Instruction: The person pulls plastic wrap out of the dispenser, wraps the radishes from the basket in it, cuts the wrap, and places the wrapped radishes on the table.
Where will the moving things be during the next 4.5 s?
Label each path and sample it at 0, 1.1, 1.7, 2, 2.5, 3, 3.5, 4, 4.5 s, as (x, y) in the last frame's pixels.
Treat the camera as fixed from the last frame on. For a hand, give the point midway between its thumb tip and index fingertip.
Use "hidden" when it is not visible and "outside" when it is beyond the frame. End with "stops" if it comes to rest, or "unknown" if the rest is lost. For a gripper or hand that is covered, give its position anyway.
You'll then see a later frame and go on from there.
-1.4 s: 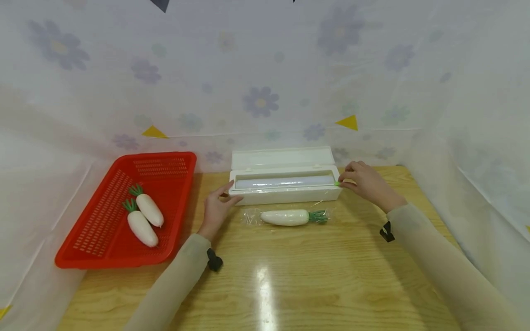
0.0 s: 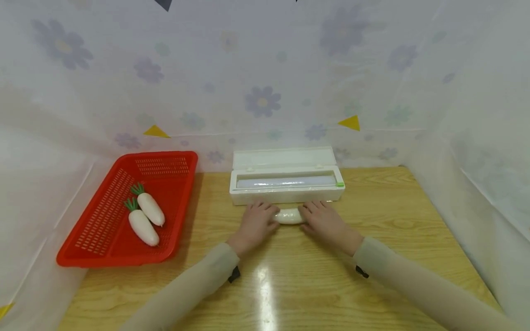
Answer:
white radish with green top: (290, 216) (288, 217) (288, 233) (288, 234) (287, 232) (286, 226) (284, 220) (285, 230) (286, 234)
clear plastic wrap sheet: (288, 214) (285, 215) (285, 232) (284, 231) (283, 229) (280, 223) (279, 219) (280, 230) (282, 235)
left hand: (282, 216) (280, 215) (279, 232) (277, 237) (278, 235) (278, 224) (275, 221) (274, 230) (273, 237)
right hand: (302, 217) (298, 219) (298, 229) (300, 235) (297, 234) (294, 222) (295, 220) (297, 227) (300, 233)

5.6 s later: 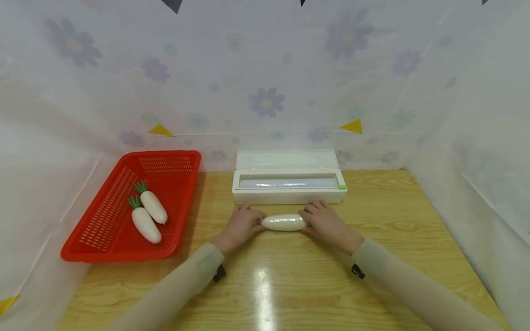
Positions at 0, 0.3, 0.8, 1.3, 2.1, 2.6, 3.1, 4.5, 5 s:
left hand: (269, 225) (269, 232) (269, 234) (271, 226) (276, 232) (275, 228) (272, 227) (259, 227) (263, 219)

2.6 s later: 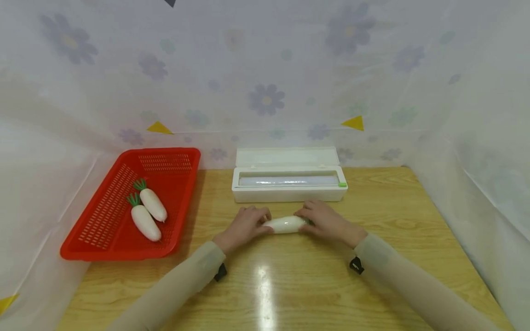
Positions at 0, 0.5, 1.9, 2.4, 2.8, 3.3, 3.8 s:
left hand: (275, 226) (272, 225) (258, 225) (263, 217) (265, 216) (268, 218) (276, 219)

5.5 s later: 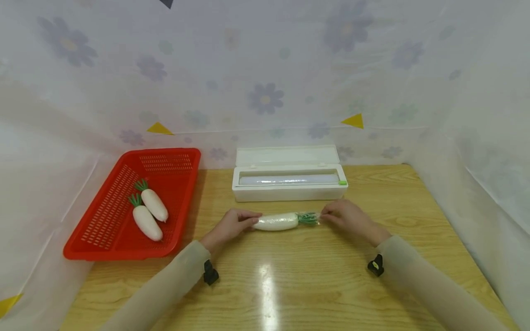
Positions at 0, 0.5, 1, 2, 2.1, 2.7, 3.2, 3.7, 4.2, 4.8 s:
white radish with green top: (283, 222) (283, 221) (283, 221) (286, 219) (287, 221) (292, 230) (295, 235) (297, 237) (299, 235) (301, 238)
clear plastic wrap sheet: (285, 222) (284, 221) (284, 221) (286, 219) (287, 221) (292, 230) (295, 235) (297, 237) (299, 235) (301, 238)
left hand: (262, 218) (262, 218) (263, 217) (268, 221) (269, 225) (275, 240) (280, 253) (286, 256) (289, 254) (297, 259)
right hand: (323, 218) (320, 215) (316, 214) (316, 215) (317, 215) (320, 214) (324, 207) (316, 231) (312, 238) (310, 239)

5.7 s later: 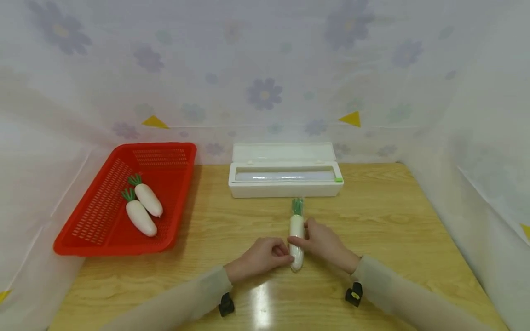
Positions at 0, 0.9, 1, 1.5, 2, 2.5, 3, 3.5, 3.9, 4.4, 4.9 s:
white radish with green top: (296, 234) (301, 233) (304, 230) (348, 200) (398, 179) (401, 178) (393, 182) (394, 182) stops
clear plastic wrap sheet: (296, 234) (302, 232) (305, 230) (348, 200) (398, 179) (401, 178) (393, 182) (393, 182) (394, 183) stops
left hand: (293, 258) (274, 242) (273, 241) (272, 238) (269, 235) (265, 234) (263, 233) (265, 233) (265, 234) (264, 227) (248, 188)
right hand: (298, 236) (305, 236) (309, 234) (351, 204) (400, 184) (404, 183) (398, 186) (398, 186) (400, 186) (406, 182) (380, 171)

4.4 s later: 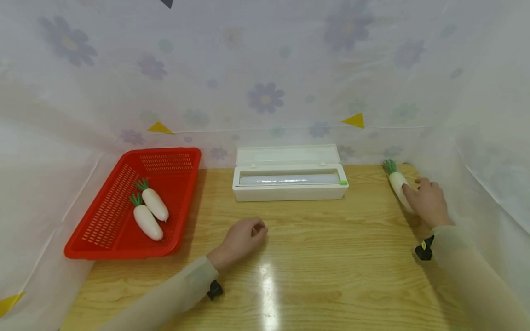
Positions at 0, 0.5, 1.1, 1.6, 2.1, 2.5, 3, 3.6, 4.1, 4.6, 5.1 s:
left hand: (269, 230) (252, 191) (245, 183) (246, 184) (246, 182) (246, 178) (247, 176) (248, 180) (246, 173) (244, 164) unknown
right hand: (412, 183) (385, 172) (341, 181) (335, 185) (335, 182) (332, 179) (333, 175) (333, 172) (335, 170) (339, 160) unknown

